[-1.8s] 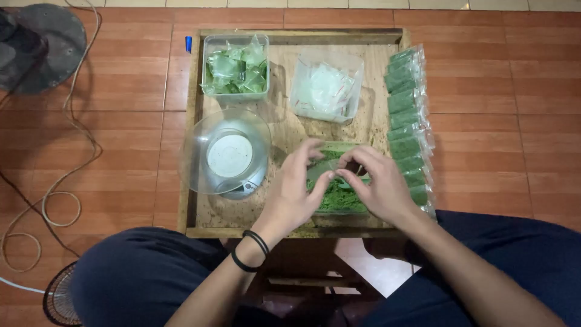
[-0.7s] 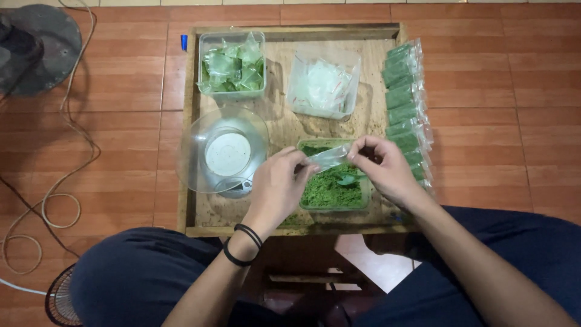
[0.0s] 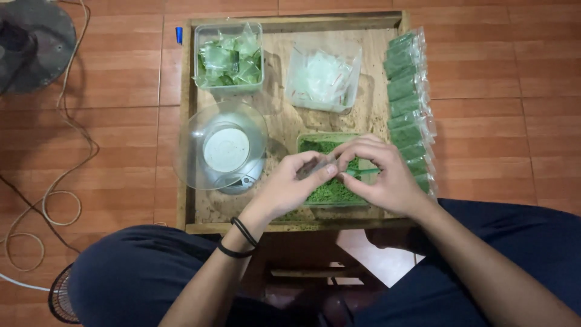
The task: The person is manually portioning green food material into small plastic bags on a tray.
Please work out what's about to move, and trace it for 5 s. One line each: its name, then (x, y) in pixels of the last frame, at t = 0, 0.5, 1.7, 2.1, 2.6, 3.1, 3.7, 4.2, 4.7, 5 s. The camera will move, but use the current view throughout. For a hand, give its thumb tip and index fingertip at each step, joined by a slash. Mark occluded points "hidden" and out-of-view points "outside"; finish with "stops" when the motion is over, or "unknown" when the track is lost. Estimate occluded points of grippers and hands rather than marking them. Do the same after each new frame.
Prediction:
small clear plastic bag: (318, 167) (308, 159) (310, 156) (310, 154) (310, 153) (313, 158) (313, 162) (314, 161) (312, 175) (317, 182)
small green plastic spoon: (358, 172) (355, 173) (345, 156) hidden hidden hidden hidden (352, 155) (340, 163) hidden
left hand: (332, 170)/(332, 168) (328, 162)/(322, 159) (327, 159)/(322, 156) (325, 159)/(321, 155) (324, 157)/(320, 152) (327, 162)/(322, 156) (329, 168)/(324, 161) (325, 168)/(321, 161) (321, 179)/(312, 176) (328, 187)/(316, 191)
right hand: (340, 174)/(339, 172) (375, 171)/(386, 164) (364, 157)/(362, 160) (353, 164)/(354, 166) (354, 179)/(357, 179) (358, 171)/(349, 164) (354, 174)/(350, 172) (362, 155)/(365, 153) (354, 160)/(356, 164) (350, 160)/(356, 163)

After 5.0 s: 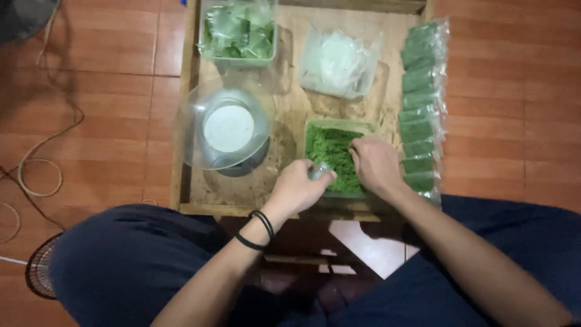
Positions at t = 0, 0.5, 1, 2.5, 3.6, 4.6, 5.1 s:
left hand: (332, 176)/(317, 179) (334, 178)/(321, 177) (336, 174)/(323, 173) (326, 171)/(311, 161) (327, 172)/(316, 164) stops
right hand: (352, 150)/(357, 153) (354, 151)/(358, 156) (348, 156)/(347, 158) (347, 162)/(353, 157) (354, 158)/(355, 156) (349, 165)/(350, 159) (348, 163)/(357, 166)

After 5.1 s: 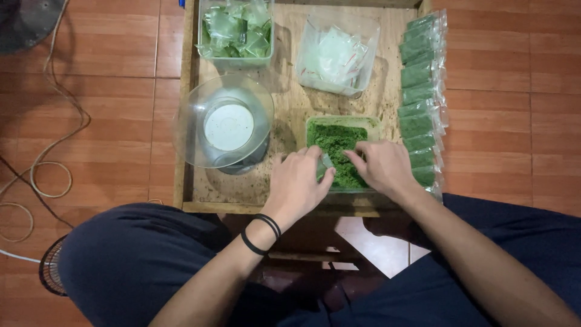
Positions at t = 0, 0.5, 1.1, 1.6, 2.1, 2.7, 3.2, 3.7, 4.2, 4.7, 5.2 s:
small clear plastic bag: (324, 164) (324, 165) (322, 164) (324, 156) (331, 154) (337, 156) (342, 159) (342, 156) (342, 157) (333, 155) (329, 147)
small green plastic spoon: hidden hidden (363, 144) (376, 131) (376, 133) (368, 143) (360, 141) (348, 142) (347, 145) (364, 142) (361, 137)
left hand: (329, 170)/(319, 160) (329, 171)/(319, 161) (325, 170)/(315, 161) (337, 158)/(333, 155) (347, 165)/(341, 146) (344, 167)/(343, 124) (346, 169)/(346, 129) (346, 166)/(346, 125) (349, 167)/(346, 128) (345, 162)/(334, 129) (343, 146)/(329, 119)
right hand: (351, 156)/(361, 160) (365, 154)/(365, 144) (368, 146)/(369, 149) (395, 125)/(394, 132) (396, 123)/(397, 132) (381, 133)/(384, 142) (372, 140)/(367, 134) (357, 145)/(353, 139) (354, 150)/(355, 142) (374, 141)/(372, 137) (373, 143)/(368, 140)

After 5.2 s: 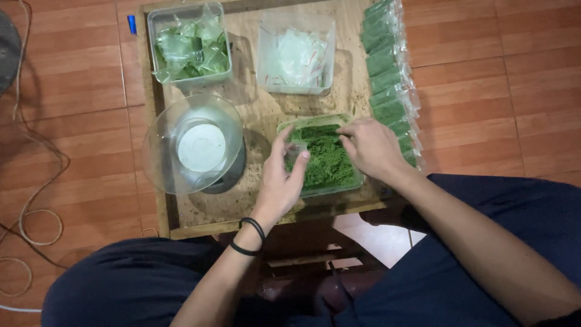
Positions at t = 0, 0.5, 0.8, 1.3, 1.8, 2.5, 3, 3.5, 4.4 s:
small clear plastic bag: (295, 154) (305, 159) (301, 159) (297, 154) (306, 163) stops
small green plastic spoon: (333, 134) (329, 138) (328, 135) (330, 137) (332, 139) (336, 131) (330, 143) (311, 155) (337, 147)
left hand: (307, 152)/(291, 126) (317, 165)/(300, 143) (317, 162)/(305, 149) (312, 157)/(300, 146) (318, 170)/(308, 154) (316, 169)/(305, 157) (316, 172)/(306, 150) stops
right hand: (345, 138)/(341, 136) (339, 139)/(337, 138) (342, 134)/(337, 132) (329, 146)/(329, 150) (341, 138)/(337, 137) (350, 125)/(346, 122) (341, 139)/(329, 133) (321, 154)/(317, 147) (345, 147)/(348, 151)

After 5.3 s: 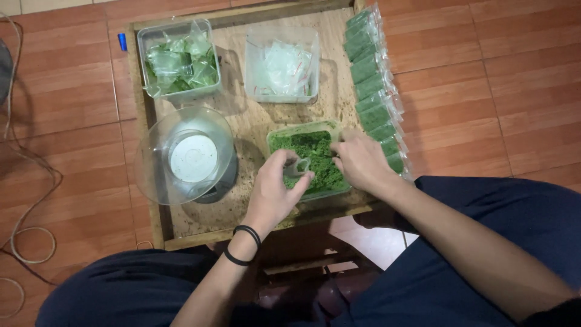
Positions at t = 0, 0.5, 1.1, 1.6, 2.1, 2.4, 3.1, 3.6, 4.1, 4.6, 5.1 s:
small clear plastic bag: (297, 169) (307, 159) (309, 152) (304, 156) (302, 151) (308, 155) (306, 157) (326, 150) (319, 152) (322, 152) (309, 158)
left hand: (310, 175)/(298, 161) (316, 171)/(297, 160) (312, 175)/(302, 172) (309, 177)/(306, 170) (308, 168)/(299, 174) (321, 180)/(306, 166) (307, 167)/(306, 169) (297, 177)/(308, 138) (300, 177)/(303, 130) (302, 176)/(307, 136) (297, 162)/(300, 164)
right hand: (338, 159)/(337, 154) (312, 174)/(310, 150) (305, 170)/(308, 146) (310, 175)/(303, 152) (308, 166)/(310, 150) (308, 162)/(308, 150) (306, 162)/(302, 149) (319, 156)/(315, 136) (319, 157)/(316, 141) (319, 156)/(314, 142) (315, 157)/(309, 150)

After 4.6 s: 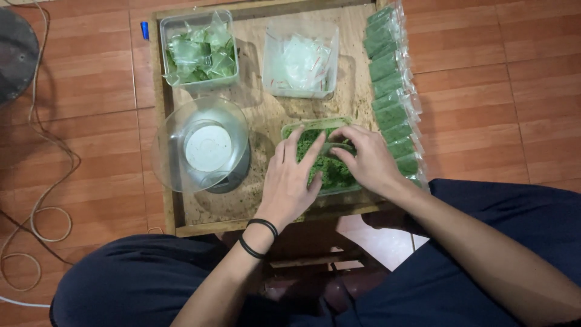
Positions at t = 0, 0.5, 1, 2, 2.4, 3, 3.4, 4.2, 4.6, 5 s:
small clear plastic bag: (338, 148) (325, 153) (324, 156) (321, 153) (320, 151) (314, 149) (317, 148) (315, 146) (315, 141) (318, 144)
left hand: (317, 171)/(324, 131) (313, 157)/(316, 159) (310, 156)/(312, 160) (309, 156)/(310, 156) (313, 152)/(313, 154) (325, 164)/(313, 167) (325, 161)/(316, 159) (318, 152)/(312, 154) (327, 164)/(312, 169) (326, 165)/(312, 171)
right hand: (335, 152)/(330, 138) (330, 153)/(324, 145) (331, 147)/(325, 148) (327, 147)/(322, 141) (326, 146)/(322, 139) (320, 156)/(320, 137) (321, 153)/(323, 142) (320, 159)/(322, 145) (318, 152)/(322, 138) (318, 159)/(325, 151)

